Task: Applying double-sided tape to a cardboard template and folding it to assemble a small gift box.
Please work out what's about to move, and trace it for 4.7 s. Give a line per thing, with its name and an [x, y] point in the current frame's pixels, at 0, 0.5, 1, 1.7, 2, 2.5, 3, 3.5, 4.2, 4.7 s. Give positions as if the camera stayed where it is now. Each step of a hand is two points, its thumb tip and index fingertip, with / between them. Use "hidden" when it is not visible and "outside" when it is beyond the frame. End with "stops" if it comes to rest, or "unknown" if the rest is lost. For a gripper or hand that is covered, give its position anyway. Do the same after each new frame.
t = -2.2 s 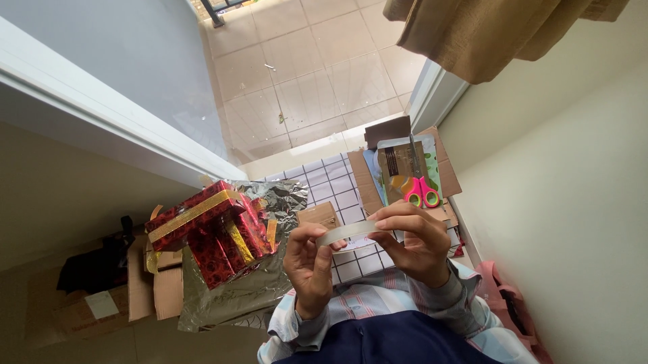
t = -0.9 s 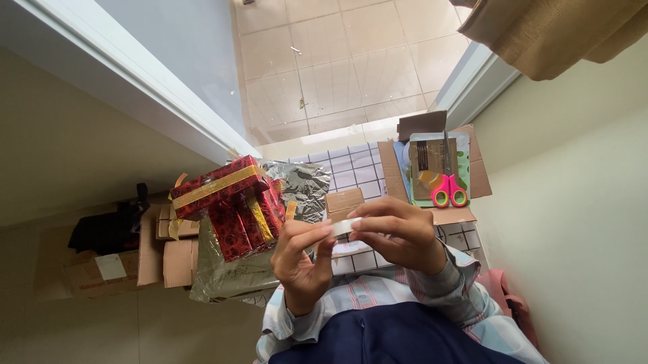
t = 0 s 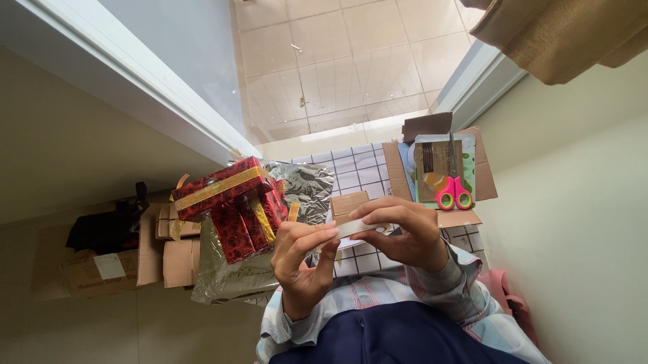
roll of tape: [350, 233] [345, 229] [335, 231] [353, 240] [360, 245] [366, 253] [371, 240] [373, 235] [374, 218] [391, 214]
left hand: [335, 236]/[334, 234] [317, 235]/[312, 232] [305, 237]/[297, 233] [336, 246]/[325, 225] [342, 241]/[341, 237] [350, 241]/[352, 240] [357, 235]/[357, 230] [352, 229]/[352, 225] [360, 223]/[357, 214] [365, 212]/[365, 216]
right hand: [352, 242]/[368, 223] [359, 225]/[374, 210] [359, 228]/[360, 206] [361, 246]/[365, 234] [360, 249]/[364, 237] [369, 249]/[359, 236] [367, 245]/[372, 233] [371, 240]/[384, 209] [379, 225]/[373, 223] [386, 228]/[379, 229]

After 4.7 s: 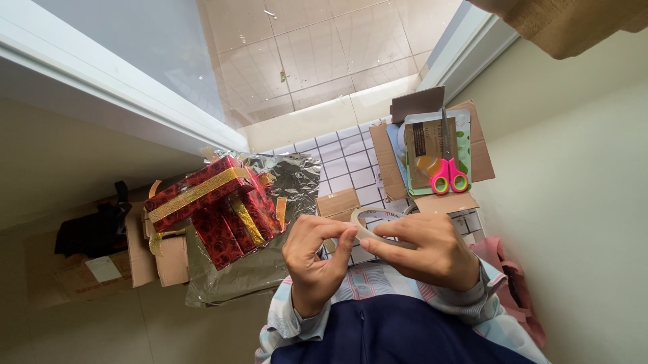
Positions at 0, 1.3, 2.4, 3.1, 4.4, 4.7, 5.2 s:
roll of tape: [381, 226] [408, 214] [408, 216] [394, 213] [394, 210] [405, 223] [409, 223]
strip of clear tape: hidden hidden hidden [358, 214] [349, 214] stops
left hand: [351, 227]/[352, 231] [387, 209]/[382, 218] [384, 211]/[375, 215] [345, 212]/[337, 217] [325, 209]/[317, 216] stops
right hand: [376, 242]/[368, 245] [428, 227]/[403, 229] [423, 227]/[411, 240] [404, 229]/[392, 240] [387, 218]/[379, 216] [383, 207]/[369, 217] [386, 209]/[375, 219]

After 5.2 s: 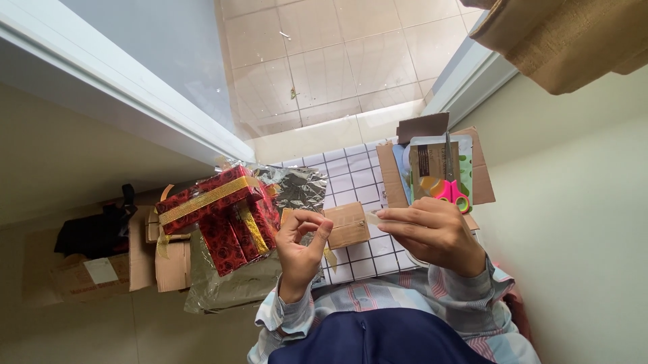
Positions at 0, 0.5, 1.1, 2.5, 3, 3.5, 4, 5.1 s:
roll of tape: [410, 239] [423, 247] stops
left hand: [332, 221]/[324, 223] [331, 225]/[323, 229] [321, 226]/[314, 232] [312, 229]/[309, 236] [312, 230]/[308, 236] [306, 234]/[302, 238] [306, 232]/[302, 236] [315, 228]/[310, 232]
right hand: [390, 222]/[379, 231] [401, 221]/[385, 231] [406, 221]/[395, 233] [393, 224]/[385, 222] [399, 220]/[389, 221] [388, 224]/[378, 222] [387, 222]/[377, 220] [388, 217]/[378, 224]

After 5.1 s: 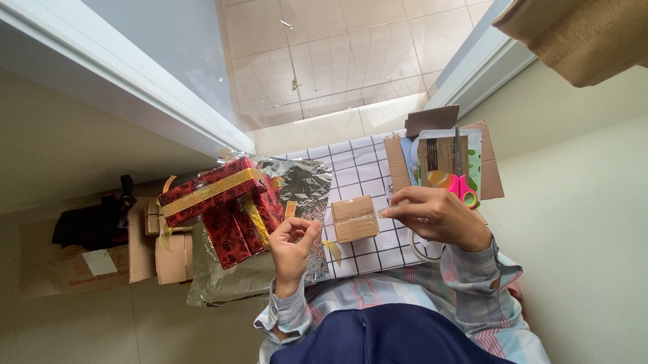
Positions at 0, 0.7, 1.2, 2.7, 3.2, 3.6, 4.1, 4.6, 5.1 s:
left hand: [321, 221]/[316, 226] [315, 223]/[312, 227] [329, 224]/[313, 226] [335, 220]/[310, 226] [336, 221]/[311, 226] [334, 221]/[310, 228] [326, 222]/[310, 230] [325, 225]/[315, 230] [333, 217]/[329, 219]
right hand: [397, 211]/[387, 218] [390, 216]/[385, 214] [388, 215]/[380, 211] [385, 227]/[378, 216] [367, 230]/[364, 220] [348, 249]/[349, 226] [350, 244]/[351, 224] [348, 244]/[339, 195] [353, 245]/[363, 202]

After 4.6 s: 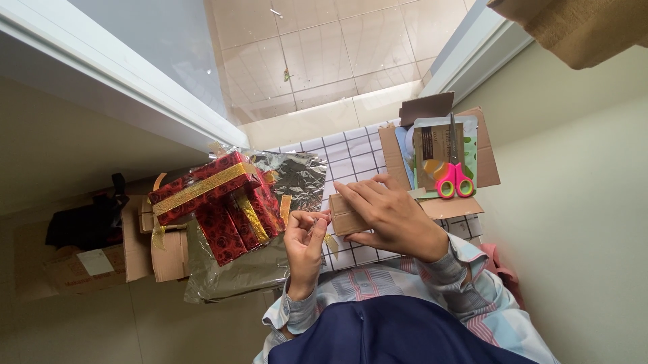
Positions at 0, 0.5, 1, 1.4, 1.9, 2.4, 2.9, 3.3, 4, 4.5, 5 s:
small brown cardboard box: [350, 213] [342, 209] [334, 192] [336, 181] [335, 179] [325, 195] [330, 215] [332, 226] [326, 224] stops
left hand: [323, 218]/[312, 224] [330, 210]/[326, 212] [351, 201]/[346, 204] [359, 197]/[352, 182] [328, 197]/[309, 172] [326, 247]/[321, 186] [362, 244]/[338, 189] [365, 245]/[355, 199] [362, 238]/[349, 198] [362, 237]/[351, 200] [365, 232]/[351, 194]
right hand: [346, 236]/[335, 187] [351, 238]/[360, 194] [344, 231]/[377, 198] [344, 224]/[383, 197] [344, 226]/[384, 196] [360, 239]/[392, 188] [369, 250]/[383, 193] [403, 261]/[382, 178] [374, 214]/[373, 214] [369, 215]/[371, 217] [362, 208]/[366, 212]

